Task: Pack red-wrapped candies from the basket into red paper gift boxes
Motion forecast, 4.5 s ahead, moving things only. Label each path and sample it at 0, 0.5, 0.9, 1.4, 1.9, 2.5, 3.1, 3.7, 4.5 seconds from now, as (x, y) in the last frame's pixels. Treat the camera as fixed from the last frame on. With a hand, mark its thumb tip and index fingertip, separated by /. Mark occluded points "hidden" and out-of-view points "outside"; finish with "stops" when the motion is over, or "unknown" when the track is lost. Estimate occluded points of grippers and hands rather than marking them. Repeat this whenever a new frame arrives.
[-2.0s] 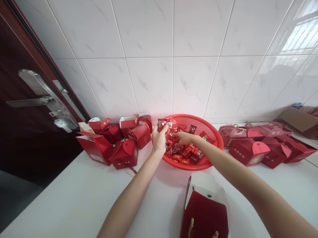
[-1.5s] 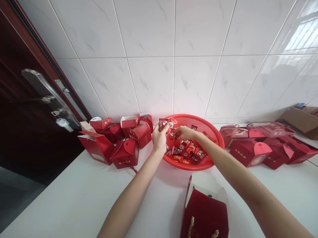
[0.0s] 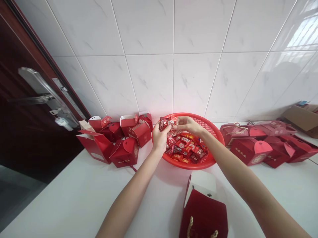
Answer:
right hand: (173, 125)/(175, 126) (177, 154)/(173, 147) (176, 151)/(175, 146) (178, 123)/(180, 122) (179, 120)/(182, 119) (174, 125)/(178, 123) (175, 123)/(180, 122) (174, 124)/(178, 124) (176, 124)/(181, 120)

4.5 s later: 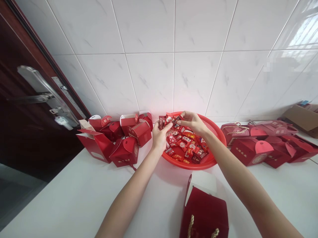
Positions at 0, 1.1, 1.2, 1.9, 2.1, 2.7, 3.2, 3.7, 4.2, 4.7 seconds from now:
red gift box with rope handles: (206, 206) (206, 206) (206, 206) (206, 206) (206, 206) (206, 206) (206, 206) (206, 206) (192, 200) (191, 207)
handful of red-wrapped candies: (169, 122) (172, 124) (176, 126) (200, 153) (202, 155) (202, 152) (209, 158) (250, 178) (195, 186) (194, 200)
left hand: (174, 122)/(167, 120) (177, 123)/(171, 121) (181, 125)/(175, 122) (200, 148)/(194, 135) (205, 153)/(199, 139) (197, 147)/(197, 132) (201, 161)/(200, 142) (198, 204)/(213, 211) (184, 175)/(187, 176) (184, 173)/(190, 174)
right hand: (176, 123)/(182, 120) (182, 129)/(179, 121) (187, 133)/(184, 123) (211, 162)/(203, 145) (213, 164)/(204, 147) (217, 154)/(214, 137) (234, 162)/(231, 142) (272, 190)/(262, 162) (203, 190)/(190, 180) (201, 193)/(190, 194)

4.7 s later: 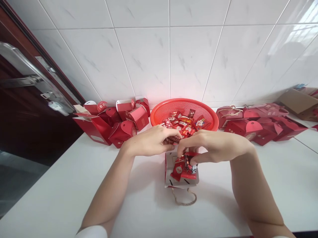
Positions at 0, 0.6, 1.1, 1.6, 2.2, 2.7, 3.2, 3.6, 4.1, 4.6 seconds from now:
handful of red-wrapped candies: (184, 165) (182, 167) (180, 170) stops
left hand: (177, 147)/(182, 148) (175, 147)/(182, 149) (175, 146)/(180, 148) (175, 144)/(180, 145) (174, 148)/(183, 136) (173, 144)/(169, 151) (178, 143)/(171, 151) (178, 143)/(169, 151) (182, 146)/(184, 148) (172, 170)/(177, 175)
right hand: (191, 161)/(182, 162) (190, 153)/(176, 160) (188, 156)/(179, 160) (190, 143)/(193, 143) (194, 135)/(194, 140) (197, 144)/(198, 150) (191, 155)/(194, 163) (185, 153)/(176, 156) (198, 154)/(193, 160) (207, 158)/(206, 168)

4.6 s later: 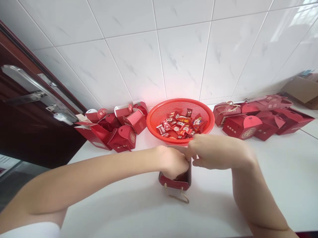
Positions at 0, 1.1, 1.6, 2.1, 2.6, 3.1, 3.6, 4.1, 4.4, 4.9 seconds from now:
red gift box with rope handles: (176, 173) (175, 172) (174, 171) (174, 172) (175, 172) (173, 172) (169, 176) (169, 175) (170, 177) (164, 177)
left hand: (167, 172)/(170, 177) (165, 171)/(167, 175) (161, 170)/(162, 176) (161, 182)/(163, 187) (170, 188)/(168, 191) (172, 186)/(174, 168) (169, 167)/(169, 142) (168, 167)/(169, 160) (167, 169)/(169, 161) (160, 172)/(156, 152)

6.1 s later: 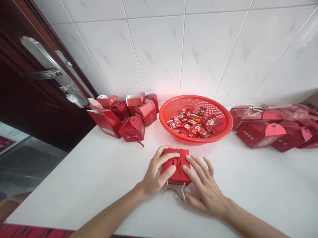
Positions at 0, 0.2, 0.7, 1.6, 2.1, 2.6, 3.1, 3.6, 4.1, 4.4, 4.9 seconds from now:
red gift box with rope handles: (176, 167) (176, 167) (176, 165) (176, 165) (170, 160) (166, 158) (164, 157) (165, 157) (169, 160) (170, 161) (172, 165)
left hand: (174, 166)/(180, 157) (174, 165)/(180, 157) (174, 162)/(179, 154) (173, 161)/(178, 153) (167, 156)/(169, 149) (160, 148)/(159, 139) (156, 143)/(156, 138) (158, 139)/(161, 138) (174, 140)/(172, 131) (177, 144)/(180, 140) (179, 163)/(187, 156)
right hand: (185, 188)/(183, 166) (185, 188)/(183, 165) (183, 180)/(189, 158) (178, 181)/(186, 160) (174, 180)/(188, 157) (177, 188)/(179, 169) (182, 185)/(195, 199) (175, 186)/(198, 201) (173, 182)/(192, 193) (175, 179)/(193, 190) (179, 172)/(183, 181)

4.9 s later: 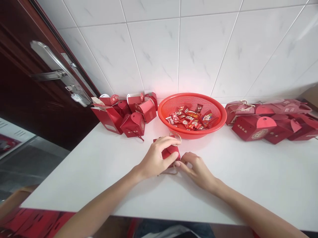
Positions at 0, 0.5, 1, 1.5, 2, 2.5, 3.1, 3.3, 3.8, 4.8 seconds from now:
red gift box with rope handles: (169, 154) (168, 158) (173, 160) (188, 157) (187, 157) (186, 156) (185, 156) (184, 156) (183, 156) (175, 157)
left hand: (175, 152)/(182, 145) (172, 146)/(176, 144) (156, 129)/(151, 124) (175, 146)/(172, 144) (179, 151)/(181, 142) (177, 153)/(180, 150) (175, 153)/(178, 151) (174, 153)/(177, 149) (153, 149)/(163, 143) (157, 152)/(167, 147)
right hand: (175, 160)/(179, 170) (172, 172)/(175, 175) (207, 149)/(200, 145) (213, 145)/(206, 139) (192, 151)/(189, 143) (190, 150)/(189, 148) (192, 148)/(187, 148) (191, 149)/(187, 148) (196, 143)/(193, 149) (175, 142)/(177, 143)

